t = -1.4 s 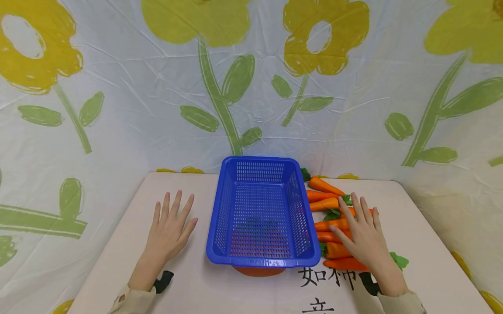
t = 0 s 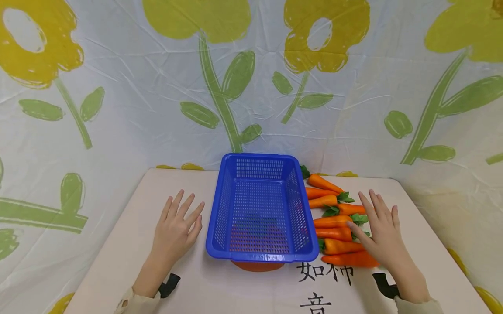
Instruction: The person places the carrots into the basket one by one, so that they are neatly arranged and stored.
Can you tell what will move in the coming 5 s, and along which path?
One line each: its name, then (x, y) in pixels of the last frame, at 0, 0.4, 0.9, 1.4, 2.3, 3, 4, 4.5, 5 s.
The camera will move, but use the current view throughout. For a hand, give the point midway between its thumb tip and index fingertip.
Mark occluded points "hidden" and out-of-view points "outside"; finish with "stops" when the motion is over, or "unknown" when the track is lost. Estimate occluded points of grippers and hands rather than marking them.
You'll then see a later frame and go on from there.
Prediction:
orange toy carrot: (352, 259) (352, 259) (352, 259) (352, 259) (353, 260) (354, 257) (358, 222) (346, 203) (340, 181)
left hand: (201, 211) (216, 221) (228, 229) (231, 237) (229, 251) (229, 239) stops
right hand: (356, 209) (372, 220) (382, 246) (373, 266) (371, 265) (374, 259) (379, 232) (368, 211) (360, 191)

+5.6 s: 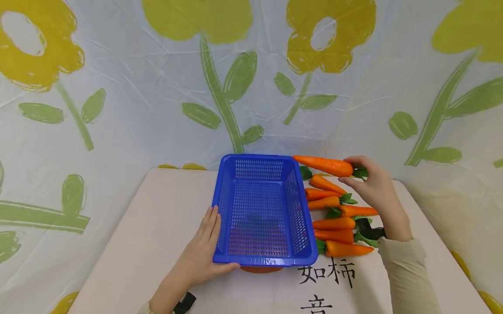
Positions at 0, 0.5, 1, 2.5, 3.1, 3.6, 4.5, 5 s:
orange toy carrot: (326, 166) (310, 155) (291, 148) (259, 177) (257, 183) stops
right hand: (345, 172) (329, 159) (308, 151) (274, 177) (274, 182) (273, 183) (282, 158) (306, 157)

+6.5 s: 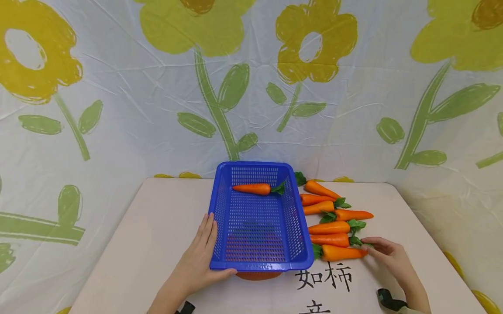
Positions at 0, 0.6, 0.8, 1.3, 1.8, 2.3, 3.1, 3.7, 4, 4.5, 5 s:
light orange toy carrot: (342, 253) (342, 253) (342, 253) (340, 251) (342, 251) (347, 254) (352, 252) (351, 233) (345, 224) (335, 212) (319, 201)
right hand: (365, 245) (368, 254) (367, 255) (365, 256) (366, 256) (376, 262) (384, 264) (385, 247) (381, 238) (371, 226) (355, 213)

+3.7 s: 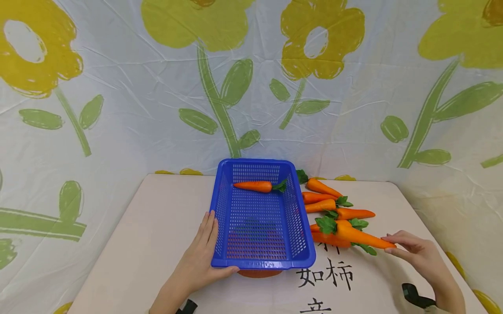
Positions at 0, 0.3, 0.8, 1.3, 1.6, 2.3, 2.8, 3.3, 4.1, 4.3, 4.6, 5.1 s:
light orange toy carrot: (361, 236) (356, 227) (347, 216) (331, 204) (318, 196) (285, 176) (263, 176) (255, 185) (255, 192) stops
right hand: (387, 247) (383, 238) (374, 226) (358, 213) (345, 202) (307, 181) (282, 178) (271, 184) (274, 193) (274, 194) (275, 191) (273, 190)

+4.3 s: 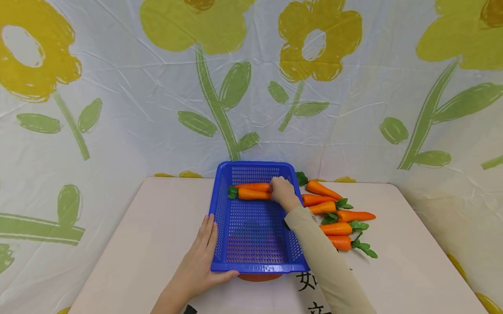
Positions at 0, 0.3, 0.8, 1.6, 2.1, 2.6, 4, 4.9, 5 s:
right hand: (274, 196) (275, 193) (273, 192) (288, 172) (326, 186) (351, 222) (346, 247) (349, 242) (350, 241)

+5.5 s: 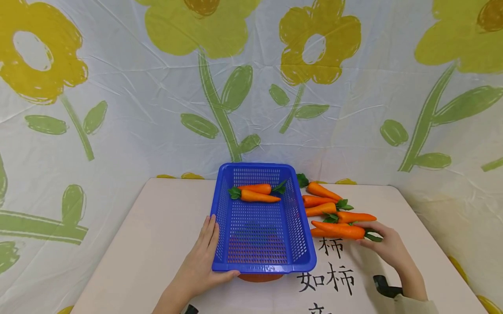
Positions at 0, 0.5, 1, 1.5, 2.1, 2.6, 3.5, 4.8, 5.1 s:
orange toy carrot: (342, 230) (345, 219) (343, 211) (332, 196) (306, 174) (275, 165) (253, 187) (253, 204) (253, 204)
right hand: (358, 234) (361, 225) (360, 216) (350, 199) (325, 176) (294, 167) (268, 187) (270, 202) (271, 200)

